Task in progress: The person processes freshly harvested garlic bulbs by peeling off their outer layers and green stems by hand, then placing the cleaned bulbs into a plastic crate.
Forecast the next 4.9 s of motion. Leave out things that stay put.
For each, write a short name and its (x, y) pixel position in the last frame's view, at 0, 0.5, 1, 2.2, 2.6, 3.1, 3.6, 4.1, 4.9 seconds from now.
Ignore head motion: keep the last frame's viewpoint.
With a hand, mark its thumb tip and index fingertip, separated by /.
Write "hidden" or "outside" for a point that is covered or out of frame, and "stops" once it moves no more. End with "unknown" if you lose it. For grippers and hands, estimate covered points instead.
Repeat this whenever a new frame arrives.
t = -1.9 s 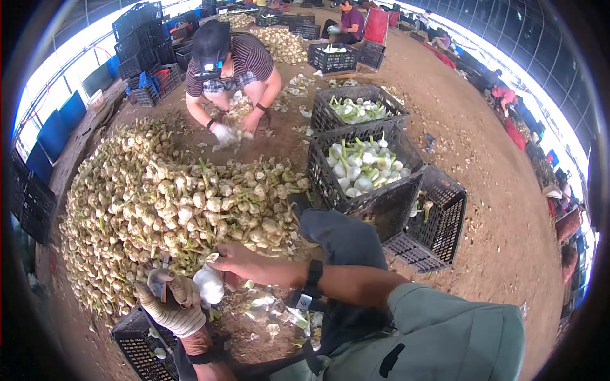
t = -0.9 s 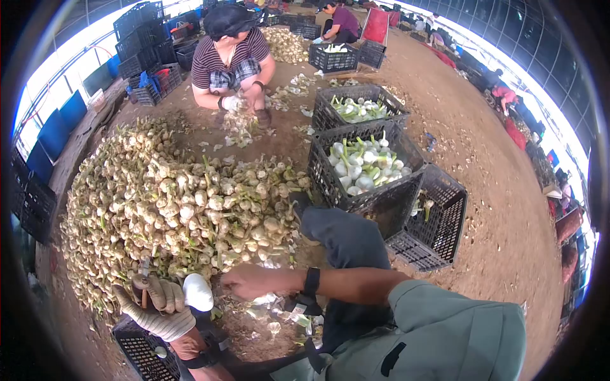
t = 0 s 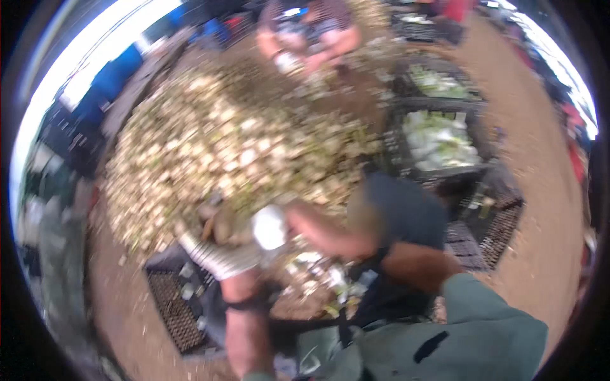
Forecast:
small wooden-handled knife: (210, 222) (189, 240) (194, 214) (207, 234) hidden hidden hidden hidden hidden
garlic bulb with stem: (270, 228) (253, 250) (376, 165) hidden hidden hidden hidden hidden hidden
garlic bulb with stem: hidden hidden hidden hidden (275, 236) (262, 219) (260, 216) (264, 209) (256, 217)
left hand: (176, 218)/(200, 211) (152, 231)/(188, 242) (165, 208)/(191, 205) (188, 222)/(210, 206) (235, 202)/(243, 191) (225, 198)/(234, 186) (232, 194)/(237, 182) (235, 191)/(233, 178) (216, 189)/(240, 181)
right hand: (277, 211)/(268, 218) (273, 235)/(275, 237) (389, 147)/(371, 151) (318, 213)/(320, 212) (291, 226)/(288, 210) (269, 214)/(285, 212) (269, 214)/(280, 209) (270, 201)/(278, 197) (269, 210)/(265, 206)

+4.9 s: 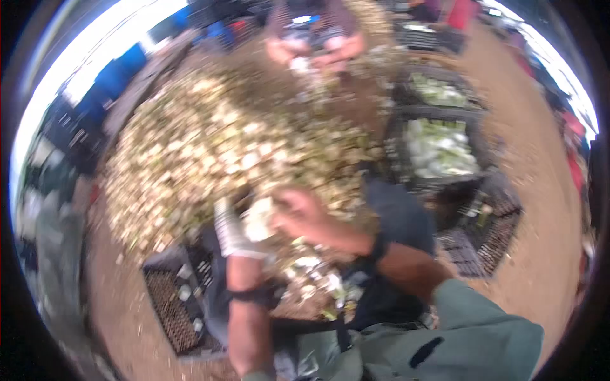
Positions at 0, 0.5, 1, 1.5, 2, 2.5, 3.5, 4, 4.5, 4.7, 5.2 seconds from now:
garlic bulb with stem: (259, 219) (261, 214) (252, 225) (260, 214) (265, 232) (264, 234) (262, 232) (263, 227) (248, 224) (264, 222) (264, 225)
left hand: (221, 190)/(244, 183) (217, 199)/(231, 183) (208, 194)/(244, 191) (212, 200)/(229, 187) (223, 187)/(253, 199) (227, 196)/(253, 202) (217, 197)/(230, 199) (223, 197)/(236, 200) (206, 200)/(226, 198) (221, 195)/(246, 195) (209, 197)/(232, 186)
right hand: (273, 213)/(269, 209) (272, 206)/(271, 207) (271, 217)/(274, 210) (276, 213)/(282, 207) (289, 237)/(281, 211) (283, 240)/(279, 221) (276, 235)/(273, 227) (276, 211)/(279, 197) (267, 207)/(271, 207) (270, 207)/(269, 197) (280, 216)/(282, 216)

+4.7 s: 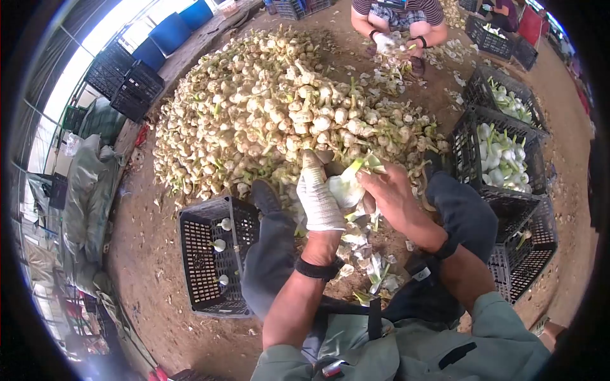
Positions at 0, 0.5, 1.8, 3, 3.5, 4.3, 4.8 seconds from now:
small wooden-handled knife: hidden (324, 171) (322, 175) (307, 178) (296, 184) (308, 187) (302, 189)
garlic bulb with stem: (345, 189) (345, 193) (347, 196) (346, 206) (339, 208) (347, 210) (347, 212)
left hand: (307, 151)/(331, 156) (301, 149)/(325, 143) (283, 159)/(331, 154) (277, 154)/(315, 159) (254, 169)/(307, 170) (269, 168)/(323, 179) (263, 169)/(312, 183)
right hand: (356, 174)/(353, 164) (358, 187)/(358, 187) (349, 182)/(338, 185) (343, 202)/(339, 197) (348, 205)/(348, 195) (361, 200)/(356, 195) (360, 203)/(368, 199)

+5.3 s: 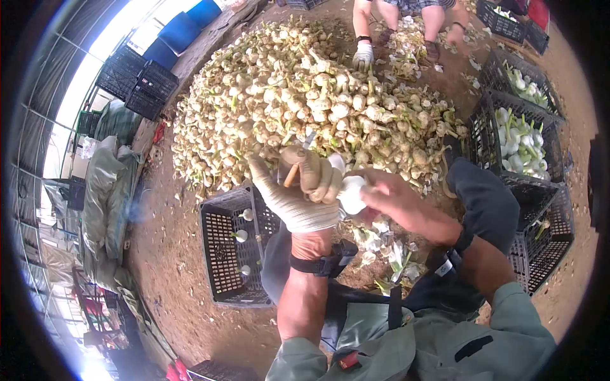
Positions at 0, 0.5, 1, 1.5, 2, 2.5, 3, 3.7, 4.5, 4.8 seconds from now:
small wooden-handled knife: (295, 167) (315, 166) (318, 174) (206, 210) (231, 190) (239, 190) (256, 182) (299, 161) hidden hidden
garlic bulb with stem: (352, 194) (370, 183) (375, 194) (241, 227) hidden hidden hidden hidden hidden hidden
garlic bulb with thick green stem: hidden hidden hidden hidden hidden hidden (420, 155) (362, 160) (340, 162) (354, 143)
left hand: (246, 159)/(293, 155) (268, 154)/(322, 155) (273, 156)/(332, 162) (183, 195)/(209, 190) (205, 182)/(234, 164) (213, 187)/(246, 167) (227, 178)/(264, 167) (280, 155)/(295, 146) (318, 135)/(334, 132) (331, 129)/(336, 123)
right hand: (363, 195)/(352, 179) (370, 197)/(372, 161) (384, 173)/(371, 173) (391, 196)/(392, 199) (373, 211)/(364, 195) (397, 206)/(405, 201) (413, 153)/(431, 153) (372, 139)/(349, 148) (368, 178)/(376, 165) (380, 152)/(394, 145)

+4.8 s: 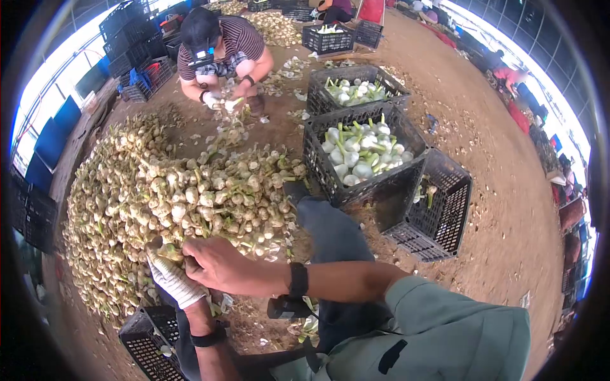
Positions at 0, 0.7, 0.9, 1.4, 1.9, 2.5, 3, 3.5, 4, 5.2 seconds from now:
garlic bulb with thick green stem: (172, 257) (179, 261) (186, 263) (199, 281) (200, 293) (216, 247) (203, 240) (192, 282) stops
left hand: (155, 250)/(159, 240) (155, 246)/(169, 240) (182, 254)/(178, 248) (169, 250)/(191, 256) (170, 255)/(195, 256) (182, 254)/(192, 253) (170, 257)/(157, 256) (144, 273)/(168, 261) (147, 270)/(172, 257) (152, 262)/(174, 256)
right hand: (187, 261)/(193, 251) (194, 266)/(200, 256) (196, 267)/(193, 262) (195, 274)/(191, 270) (197, 284)/(201, 283) (232, 230)/(227, 214) (233, 231)/(220, 220) (203, 264)/(199, 255) (190, 267)/(187, 268) (194, 288)/(188, 278)

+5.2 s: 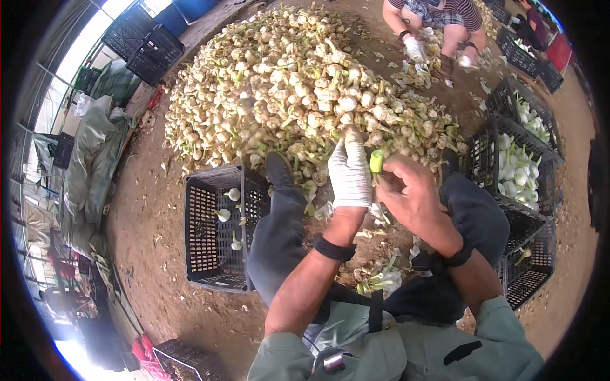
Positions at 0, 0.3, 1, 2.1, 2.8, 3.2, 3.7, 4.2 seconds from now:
small wooden-handled knife: hidden hidden (353, 140) (349, 135) (294, 154) (279, 166) (340, 159) (331, 162)
garlic bulb with thick green stem: (375, 176) (378, 173) (374, 166) (380, 165) (356, 180) (346, 190) (373, 186) (372, 194)
left hand: (348, 127)/(367, 137) (357, 129)/(366, 137) (338, 130)/(350, 124) (323, 127)/(349, 113) (251, 138)/(305, 144) (226, 139)/(288, 157) (294, 136)/(355, 145) (277, 139)/(343, 164)
right hand: (378, 181)/(384, 167) (388, 174)/(392, 167) (395, 153)/(388, 155) (397, 154)/(388, 150) (388, 174)/(392, 183) (377, 192)/(370, 181) (386, 184)/(380, 170) (386, 175)/(390, 177)

